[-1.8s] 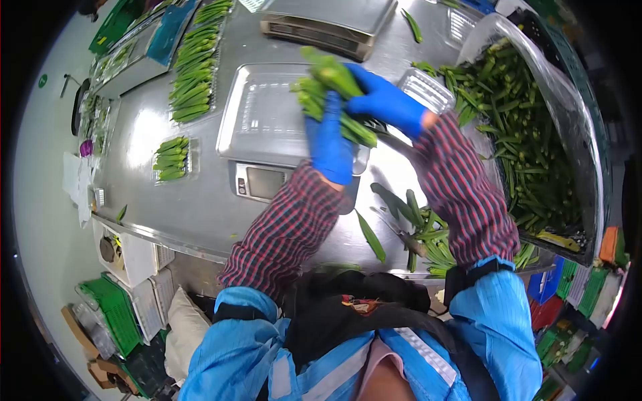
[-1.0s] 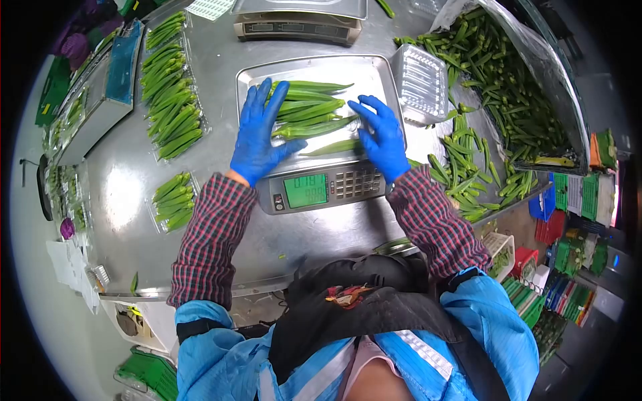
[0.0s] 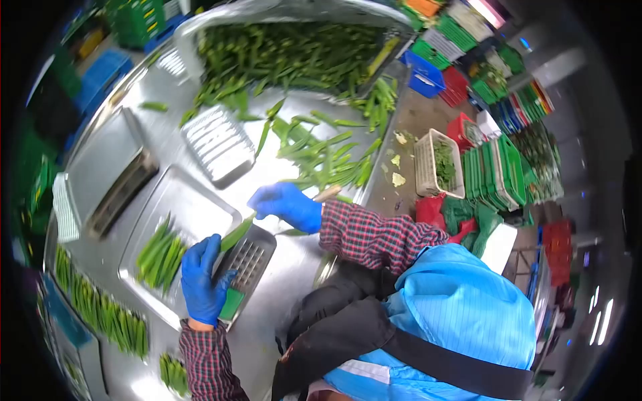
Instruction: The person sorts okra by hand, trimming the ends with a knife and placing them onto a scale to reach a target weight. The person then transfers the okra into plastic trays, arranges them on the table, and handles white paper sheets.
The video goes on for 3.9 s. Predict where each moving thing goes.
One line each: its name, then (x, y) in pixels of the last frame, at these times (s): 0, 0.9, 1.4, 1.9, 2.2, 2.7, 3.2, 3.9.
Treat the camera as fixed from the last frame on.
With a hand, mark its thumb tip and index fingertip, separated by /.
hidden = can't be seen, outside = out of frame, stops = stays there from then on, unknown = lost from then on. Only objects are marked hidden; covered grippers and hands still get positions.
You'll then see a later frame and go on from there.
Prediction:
small handful of okra: hidden hidden hidden hidden (227, 139) (159, 275) hidden hidden
left hand: (229, 269)/(217, 239) (324, 155)/(322, 141) (305, 161)/(301, 148) (293, 187)/(286, 174) (270, 209)/(230, 207) (172, 293)/(148, 274) (244, 349)/(233, 339) (253, 328)/(246, 321)
right hand: (258, 206)/(251, 201) (380, 99)/(379, 98) (273, 77)/(270, 78) (272, 76)/(269, 76) (213, 122)/(207, 122) (151, 253)/(150, 252) (242, 256)/(233, 255) (218, 256)/(205, 256)

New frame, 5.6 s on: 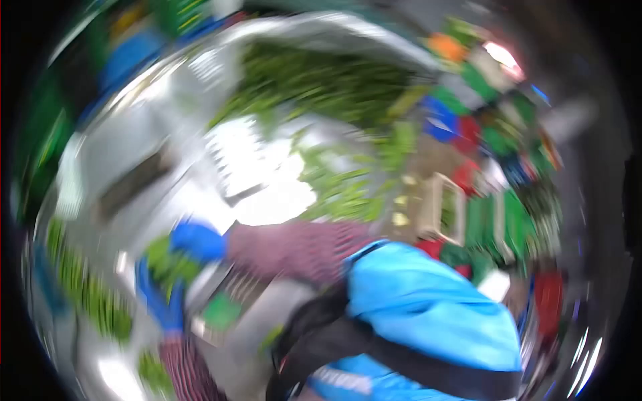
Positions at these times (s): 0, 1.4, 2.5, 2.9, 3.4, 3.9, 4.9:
clear tray of okra: (169, 263) (173, 285) (100, 321) (112, 374) (118, 374) stops
clear plastic tray: (239, 155) (239, 155) hidden hidden hidden (242, 157) (194, 215)
left hand: (176, 279)/(154, 263) (161, 349)/(142, 340) (93, 348)/(86, 339) (115, 394)/(107, 389) (118, 395)/(111, 396) (133, 311)/(123, 296) (186, 221)/(172, 208)
right hand: (177, 246)/(173, 244) (248, 215)/(236, 202) (105, 291)/(101, 282) (108, 354)/(103, 346) (127, 355)/(116, 349) (269, 178)/(261, 170) (295, 135)/(280, 118)

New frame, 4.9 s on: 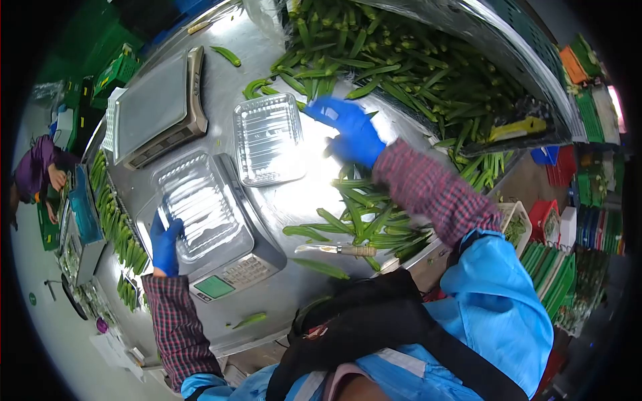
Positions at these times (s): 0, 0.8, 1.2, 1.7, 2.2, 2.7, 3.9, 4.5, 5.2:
clear plastic tray: (198, 206) (213, 222) stops
bunch of okra: hidden hidden (413, 157) (348, 132) (371, 133) (317, 114) (193, 214) (203, 235) (206, 227)
left hand: (180, 222)/(172, 202) (328, 197)/(327, 172) (352, 165)/(332, 134) (366, 145)/(349, 123) (373, 137)/(367, 109) (338, 147)/(305, 121) (169, 231)/(156, 214) (203, 264)/(172, 235) (212, 254)/(191, 218)
right hand: (326, 139)/(307, 114) (346, 99)/(338, 82) (402, 138)/(407, 132) (351, 124)/(349, 118) (363, 145)/(369, 110) (303, 141)/(306, 111) (199, 235)/(177, 208) (234, 224)/(210, 207) (376, 170)/(380, 152)

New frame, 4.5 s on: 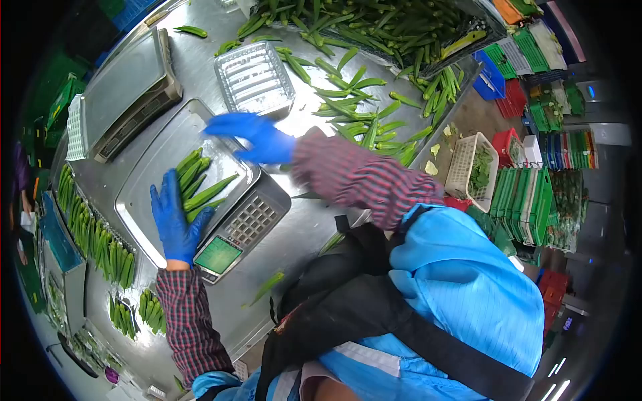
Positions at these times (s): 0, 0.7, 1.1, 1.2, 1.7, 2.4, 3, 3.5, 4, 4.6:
small handful of okra: hidden (343, 84) (328, 111) (327, 110) (206, 156) (185, 180) (185, 180) hidden hidden hidden
left hand: (206, 207)/(168, 174) (214, 196)/(188, 154) (203, 202)/(172, 167) (195, 208)/(162, 179) (179, 227)/(139, 210) (191, 252)/(150, 241) (179, 255)/(145, 247) (194, 215)/(154, 199) (197, 187)/(178, 163) (208, 188)/(187, 154)
right hand: (237, 149)/(212, 130) (354, 92)/(354, 79) (337, 119)/(336, 104) (336, 119)/(336, 103) (237, 156)/(216, 133) (248, 154)/(232, 123) (228, 156)/(211, 141) (193, 165)/(186, 157) (194, 154)/(195, 147) (354, 88)/(350, 82)

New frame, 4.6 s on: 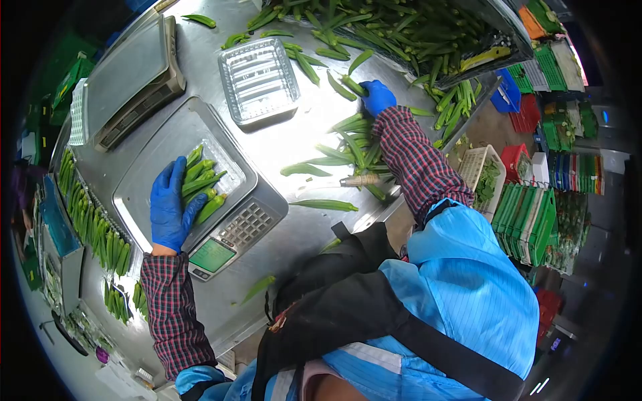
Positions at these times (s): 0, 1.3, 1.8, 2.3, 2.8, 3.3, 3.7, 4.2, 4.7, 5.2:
bunch of okra: (202, 184) (184, 188) stops
okra pod: hidden hidden hidden hidden hidden hidden hidden hidden (233, 263) (228, 363)
left hand: (202, 195)/(182, 159) (152, 264)/(120, 252) (171, 249)/(132, 233) (167, 230)/(132, 214) (166, 281)/(145, 272) (209, 204)/(209, 192) (217, 197)/(217, 196) (178, 258)/(169, 248) (238, 265)/(227, 247) (215, 362)/(206, 355)
right hand: (364, 93)/(360, 86) (249, 135)/(237, 126) (287, 131)/(275, 122) (289, 173)/(279, 167) (265, 278)/(256, 280) (329, 184)/(322, 171) (326, 185)/(312, 176) (305, 221)/(293, 209) (320, 245)/(309, 237) (223, 324)/(215, 325)

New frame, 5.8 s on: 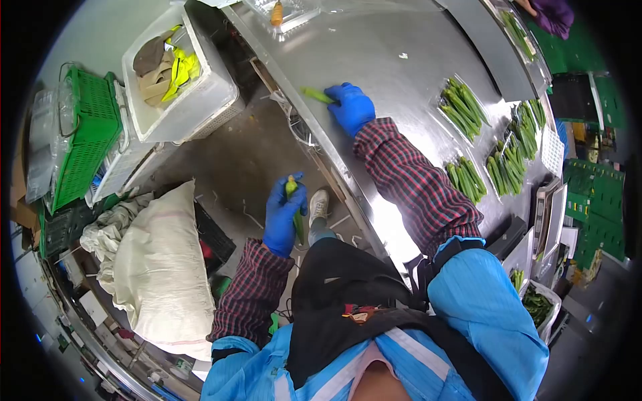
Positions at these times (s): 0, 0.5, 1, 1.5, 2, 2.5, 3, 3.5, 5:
okra pod: (318, 95) (285, 113) (260, 146) (380, 181) (469, 298) (459, 329) stops
okra pod: (295, 209) (278, 140) (254, 161) (363, 195) (467, 289) (470, 317) (473, 335) (480, 339) (514, 316)
small knife with orange handle: (277, 15) (277, 15) (349, 87) (419, 187) (467, 315) (465, 334) (475, 340) (478, 343) (479, 344)
left hand: (301, 192)/(301, 176) (285, 120)/(286, 109) (260, 146)/(260, 134) (386, 197)/(389, 180) (471, 305)/(473, 295) (466, 324)/(469, 317) (478, 339)/(475, 337) (487, 341)/(482, 338) (487, 312)/(494, 309)
right hand: (334, 105)/(330, 91) (300, 127)/(289, 107) (271, 14)/(279, 10) (419, 196)/(412, 179) (457, 319)/(467, 308) (464, 332)/(466, 326) (470, 341)/(479, 336) (471, 344)/(483, 340) (513, 322)/(516, 316)

